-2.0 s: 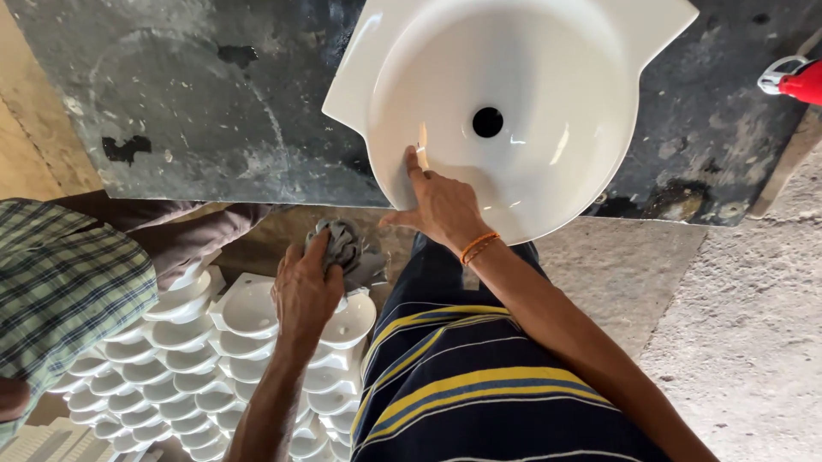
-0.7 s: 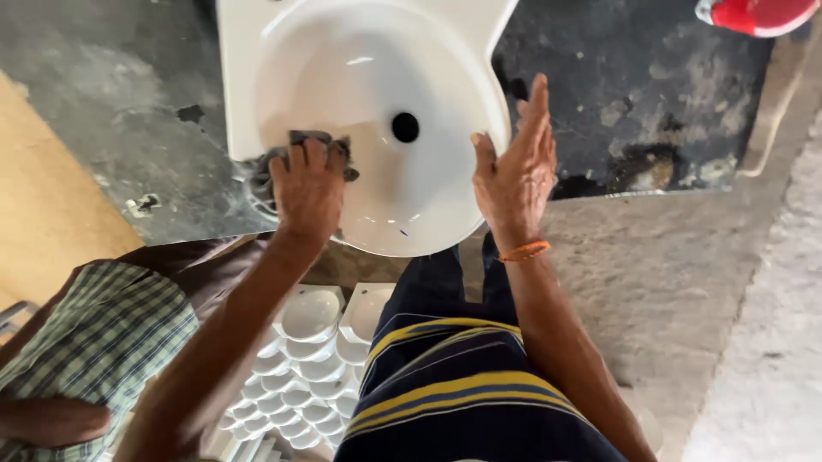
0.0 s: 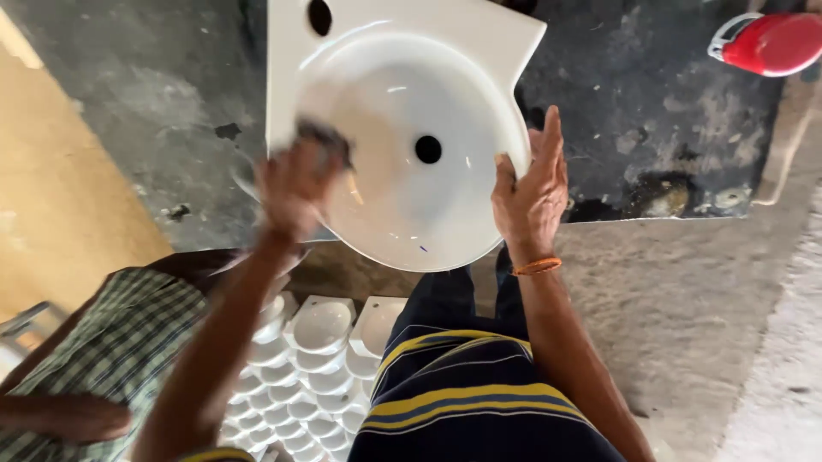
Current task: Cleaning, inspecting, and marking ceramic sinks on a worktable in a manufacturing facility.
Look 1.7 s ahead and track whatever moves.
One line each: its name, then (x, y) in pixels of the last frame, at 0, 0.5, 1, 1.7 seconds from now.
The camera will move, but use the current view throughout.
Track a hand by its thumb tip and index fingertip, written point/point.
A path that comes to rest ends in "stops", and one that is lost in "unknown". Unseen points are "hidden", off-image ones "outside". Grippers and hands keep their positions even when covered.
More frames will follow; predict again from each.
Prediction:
white ceramic corner sink: (401, 115) (428, 118) (419, 125) (396, 115)
grey cloth rag: (306, 151) (292, 267) (325, 251) (381, 226)
left hand: (339, 171)/(340, 156) (285, 236)/(279, 217) unknown
right hand: (503, 157)/(559, 110) (520, 152)/(577, 108) (549, 136)/(575, 105) (626, 203)/(606, 161)

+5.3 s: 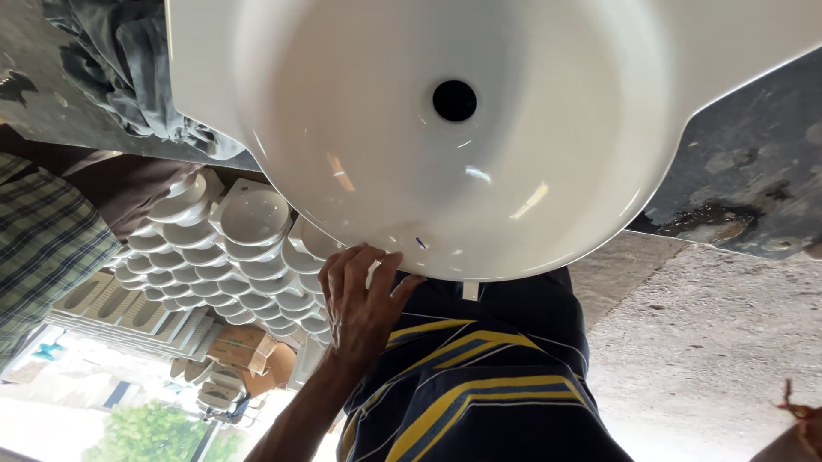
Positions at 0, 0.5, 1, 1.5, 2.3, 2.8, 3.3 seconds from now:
white ceramic corner sink: (456, 90) (456, 90) (456, 90) (448, 81) (447, 79) (443, 74) (443, 74)
black marker pen: hidden hidden (761, 317) (741, 336) (730, 335) (730, 329) (737, 296)
left hand: (420, 281)/(395, 258) (417, 272)/(404, 252) (422, 282)/(388, 234) (410, 254)/(396, 225) (410, 248)/(394, 221) (408, 248)/(396, 216) (459, 256)/(426, 203)

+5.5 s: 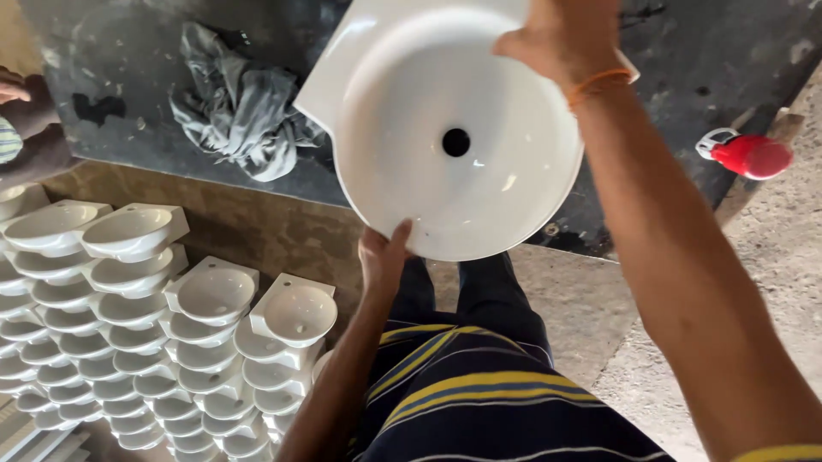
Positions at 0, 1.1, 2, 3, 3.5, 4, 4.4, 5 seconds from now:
white ceramic corner sink: (456, 115) (509, 137) (489, 129) (512, 117) (512, 130) (520, 103) (520, 108) (527, 112)
grey cloth rag: (238, 109) (238, 109) (238, 109) (307, 46) (382, 41) (370, 3) (364, 63) (532, 96)
left hand: (407, 225)/(397, 219) (380, 65)/(364, 23) (368, 41)/(336, 14) (289, 52)/(265, 18) (378, 64)/(378, 51) (377, 53)/(378, 31) (392, 104)/(391, 80) (587, 127)/(587, 95)

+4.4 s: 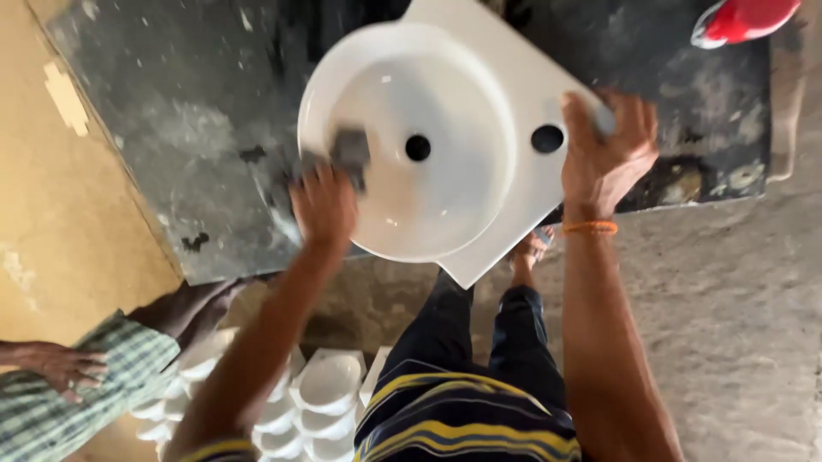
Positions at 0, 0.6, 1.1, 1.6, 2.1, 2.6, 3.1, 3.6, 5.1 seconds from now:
white ceramic corner sink: (443, 139) (448, 139) (458, 143) (449, 150) (436, 135) (471, 151) (432, 171) (399, 120) (391, 137)
grey cloth rag: (321, 169) (459, 120) (360, 86) (639, 161) (508, 146) (217, 157) (216, 148) stops
red spray can: (745, 18) (745, 18) (745, 18) (745, 18) (745, 18) (745, 18) (745, 18) (745, 18) outside
left hand: (353, 188)/(342, 171) (515, 120)/(499, 95) (364, 163)/(370, 133) (579, 127)/(594, 114) (508, 215)/(507, 177) (285, 161)/(267, 144) (350, 215)/(351, 223) (394, 233)/(401, 228) (397, 244)/(400, 251)
right hand: (574, 100)/(601, 93) (593, 99)/(615, 91) (606, 96)/(624, 92) (714, 126)/(689, 109) (599, 281)/(551, 273) (586, 217)/(590, 217) (563, 83)/(574, 124) outside (818, 35)/outside

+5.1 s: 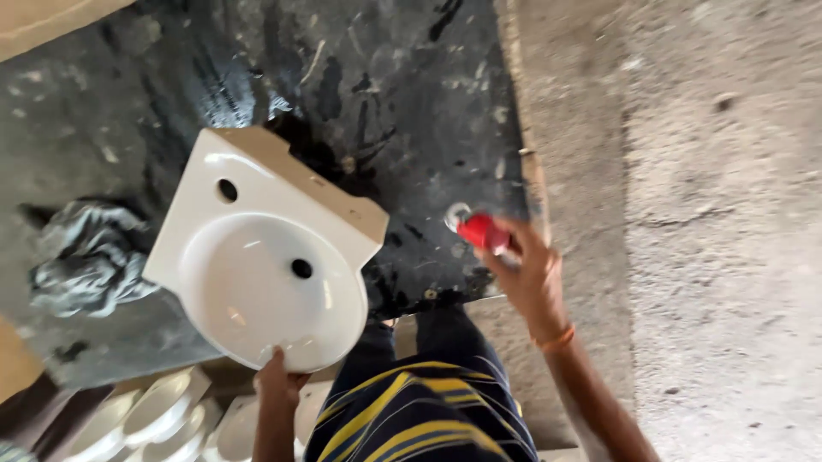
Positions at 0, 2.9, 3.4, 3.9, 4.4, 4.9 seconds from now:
white ceramic corner sink: (267, 254) hidden hidden (52, 128) stops
red spray can: (479, 230) hidden hidden (406, 164) stops
right hand: (480, 244)/(497, 211) (585, 369)/(595, 349) (546, 380)/(543, 393) (558, 315)/(553, 299) (455, 284)/(460, 272) (297, 318)/(311, 300)

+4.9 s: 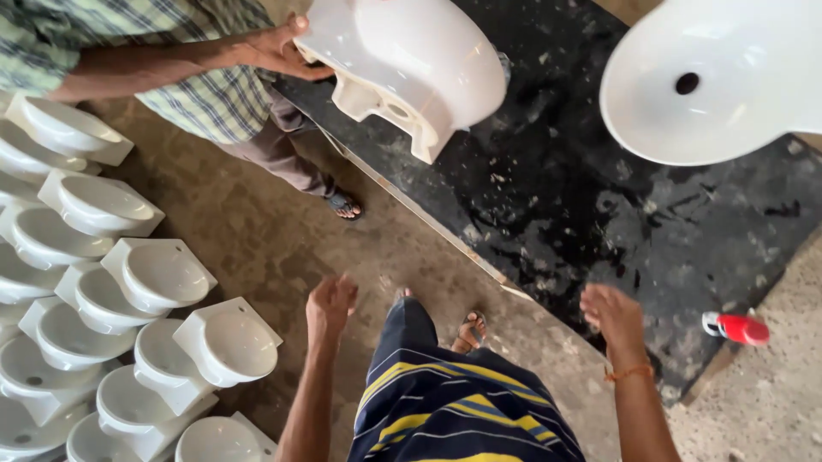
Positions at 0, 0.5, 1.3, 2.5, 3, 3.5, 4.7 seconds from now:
white ceramic corner sink: (405, 71) (433, 70) (397, 148) (608, 194) (646, 187) stops
grey cloth rag: hidden (485, 46) (485, 46) (485, 46) hidden hidden (478, 107)
left hand: (346, 276)/(350, 289) (411, 92)/(413, 95) (357, 155)/(348, 150) (535, 143)/(530, 139) unknown
right hand: (592, 286)/(588, 287) (465, 20)/(487, 13) (455, 140)/(461, 151) (657, 242)/(640, 268) (621, 257)/(622, 254) (591, 245)/(598, 241) (629, 248)/(624, 239)

